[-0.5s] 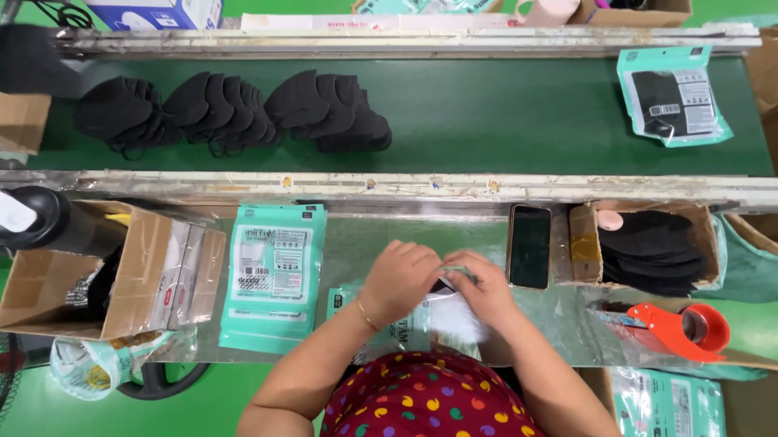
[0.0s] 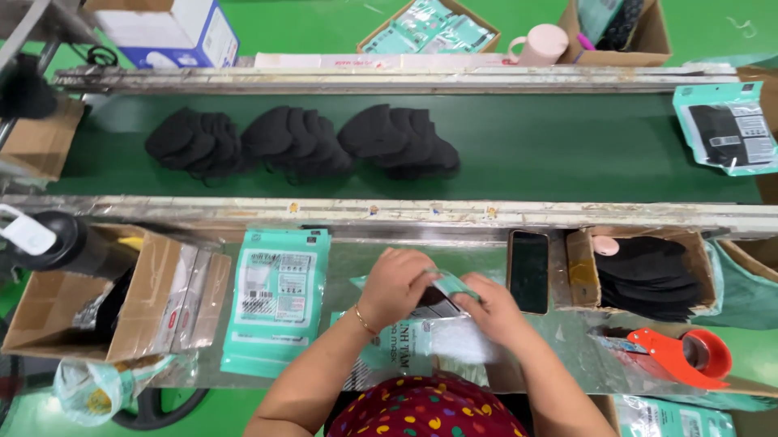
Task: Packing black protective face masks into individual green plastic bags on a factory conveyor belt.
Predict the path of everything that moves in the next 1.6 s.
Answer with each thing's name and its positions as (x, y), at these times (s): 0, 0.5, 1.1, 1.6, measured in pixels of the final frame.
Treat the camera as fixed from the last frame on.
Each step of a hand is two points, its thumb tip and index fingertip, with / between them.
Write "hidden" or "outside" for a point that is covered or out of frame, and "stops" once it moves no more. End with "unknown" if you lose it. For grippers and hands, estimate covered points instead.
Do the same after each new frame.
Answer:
green plastic bag with black masks: (442, 297) (464, 270) (489, 249) (679, 129)
stack of black face masks: (399, 142) (399, 142) (399, 142) (444, 145)
left hand: (436, 276)/(431, 272) (459, 249)/(454, 243) (453, 212)/(457, 195) (449, 175)/(459, 164)
right hand: (459, 295)/(464, 292) (493, 281)/(495, 283) (530, 258)/(528, 254) (501, 279)/(506, 259)

